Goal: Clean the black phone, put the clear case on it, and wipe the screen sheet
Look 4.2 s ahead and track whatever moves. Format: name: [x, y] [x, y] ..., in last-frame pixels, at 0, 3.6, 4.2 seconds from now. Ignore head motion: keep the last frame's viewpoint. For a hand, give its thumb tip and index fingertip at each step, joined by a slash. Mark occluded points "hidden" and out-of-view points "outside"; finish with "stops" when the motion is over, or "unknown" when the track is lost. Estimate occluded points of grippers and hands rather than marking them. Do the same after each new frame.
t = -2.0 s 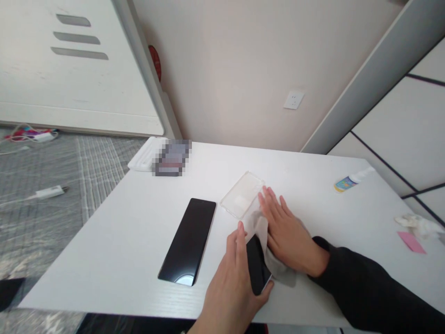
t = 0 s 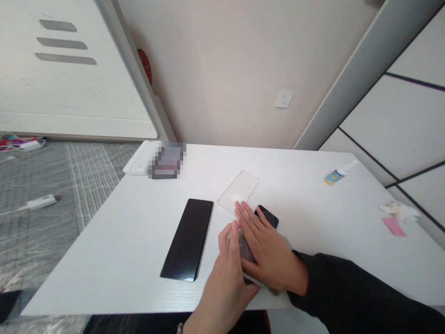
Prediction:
black smartphone: [256, 238] hidden [255, 250]
grey cleaning cloth: [252, 254] [282, 273] [263, 250]
right hand: [230, 259]/[233, 213] [265, 263]/[246, 257] [259, 224]/[244, 215]

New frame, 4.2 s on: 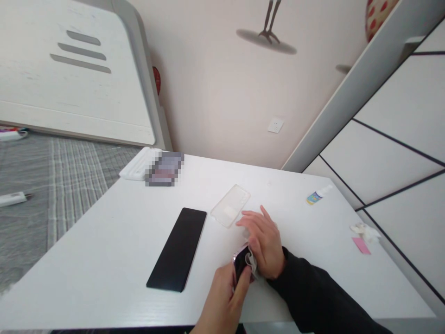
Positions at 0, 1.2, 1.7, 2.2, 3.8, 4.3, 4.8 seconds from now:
black smartphone: [244, 262] [241, 250] hidden hidden [254, 300] [269, 238] [276, 240]
grey cleaning cloth: [252, 260] [237, 276] [218, 275] [227, 294] [240, 257] [270, 225] [269, 223]
left hand: [247, 266]/[250, 275] [243, 234]/[243, 231] unknown
right hand: [251, 235]/[237, 226] [261, 244]/[241, 208] [206, 302]/[198, 248] [237, 271]/[232, 234] [232, 228]/[225, 231] [260, 197]/[266, 212] [258, 201]/[261, 207]

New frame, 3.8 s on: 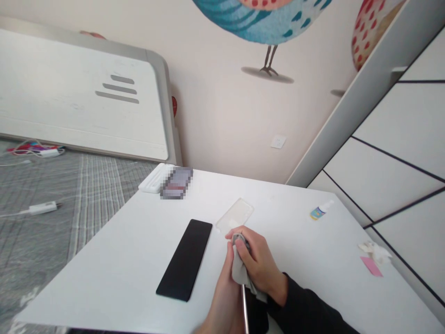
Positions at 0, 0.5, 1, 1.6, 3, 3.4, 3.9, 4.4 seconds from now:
black smartphone: [254, 302] [270, 248] [277, 251] [267, 246] stops
grey cleaning cloth: [243, 266] [273, 238] [273, 236] [277, 234] [244, 235] [248, 231] [242, 232] [248, 241]
clear phone case: [234, 218] [234, 218] [238, 222] [237, 242] [238, 254] stops
left hand: [233, 243]/[254, 235] [233, 263]/[232, 231] [233, 240]/[229, 210] [242, 266]/[239, 234] [248, 220]/[246, 221] [240, 211]/[242, 229] [240, 215]/[238, 207] [246, 228]/[243, 205]
right hand: [236, 238]/[230, 241] [263, 210]/[269, 225] [261, 214]/[265, 221] [288, 200]/[271, 198] [255, 228]/[256, 215] [269, 210]/[261, 223] [254, 234]/[247, 226] [256, 234]/[248, 229]

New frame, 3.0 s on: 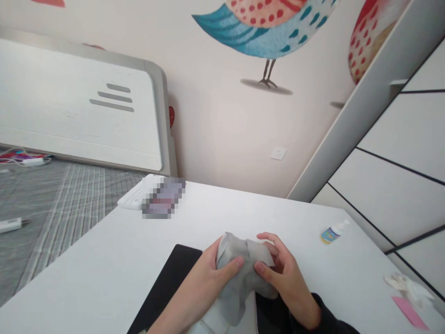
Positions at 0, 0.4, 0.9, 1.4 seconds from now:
grey cleaning cloth: [242, 271] [247, 265] [240, 267] [247, 282]
left hand: [247, 252]/[246, 250] [237, 239]/[240, 262] [238, 244]/[236, 229] [245, 261]/[242, 229]
right hand: [257, 262]/[257, 241] [274, 235]/[264, 251] [256, 270]/[246, 257] [259, 269]/[248, 263]

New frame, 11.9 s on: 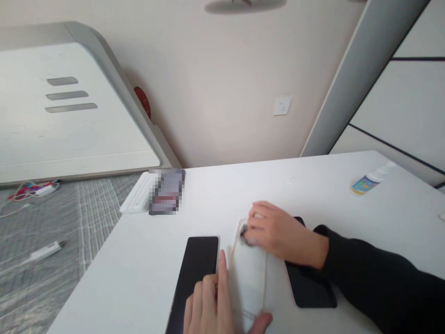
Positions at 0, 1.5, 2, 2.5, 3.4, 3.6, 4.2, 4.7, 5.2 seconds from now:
black smartphone: [307, 267] [319, 314] [297, 293] [301, 299] [272, 317] [268, 293] [260, 281] [261, 271] [260, 278]
grey cleaning cloth: [246, 235] [317, 195] [317, 195] [317, 195] [317, 195] [317, 195] [311, 198] outside [256, 320]
clear phone case: hidden [298, 311] [298, 311] [303, 314] outside [269, 311] [261, 290] [259, 277] [259, 284]
right hand: [240, 258]/[247, 262] outside/[297, 286] [302, 312]/[281, 268] [304, 321]/[300, 265] outside/[278, 290] [280, 313]/[273, 262] [300, 203]/[296, 197] [257, 281]/[255, 283] [270, 289]/[263, 291]

